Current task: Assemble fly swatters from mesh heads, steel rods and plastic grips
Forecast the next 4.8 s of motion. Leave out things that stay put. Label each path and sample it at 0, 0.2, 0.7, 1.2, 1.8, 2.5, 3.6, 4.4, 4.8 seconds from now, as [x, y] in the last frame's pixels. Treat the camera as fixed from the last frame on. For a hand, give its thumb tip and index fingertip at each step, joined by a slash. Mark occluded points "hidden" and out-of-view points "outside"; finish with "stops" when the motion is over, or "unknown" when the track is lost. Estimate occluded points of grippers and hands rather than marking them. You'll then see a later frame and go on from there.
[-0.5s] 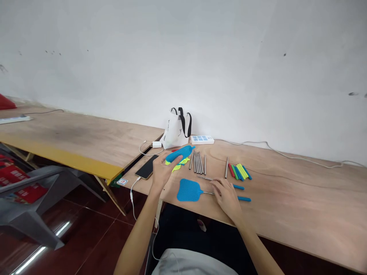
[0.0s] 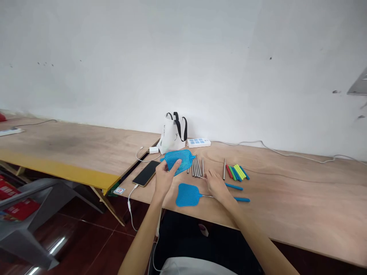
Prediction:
blue mesh swatter head: [178, 161] [183, 164] [197, 175] [205, 182] [207, 184] [203, 183] [200, 181] [204, 184] [203, 183]
steel rod with blue grip: [221, 183] [230, 182] [250, 198] [255, 201] [250, 202] [257, 204] [250, 198] [250, 202] [252, 203]
left hand: [180, 162]/[178, 166] [185, 163]/[183, 167] [199, 172]/[195, 160] [207, 178]/[209, 174] [208, 177]/[206, 169] [205, 178]/[203, 165] [204, 177]/[199, 161] [208, 185]/[200, 162] [207, 180]/[200, 167]
right hand: [206, 177]/[204, 180] [215, 175]/[213, 177] [228, 188]/[222, 185] [230, 191]/[224, 188] [227, 192]/[222, 192] [229, 193]/[224, 193] [225, 191]/[219, 188] [229, 195]/[223, 199] [228, 194]/[220, 194]

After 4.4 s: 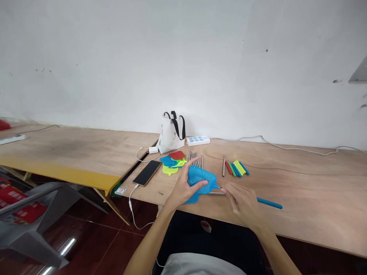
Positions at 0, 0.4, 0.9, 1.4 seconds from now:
blue mesh swatter head: [202, 180] [201, 180] [189, 173] [189, 182]
steel rod with blue grip: [248, 196] [250, 197] [222, 181] [224, 186]
left hand: [206, 181]/[197, 159] [205, 176]/[198, 164] [191, 169]/[185, 160] [189, 177]/[186, 172]
right hand: [227, 191]/[222, 194] [226, 189]/[218, 190] [229, 183]/[227, 182] [234, 186]/[233, 186]

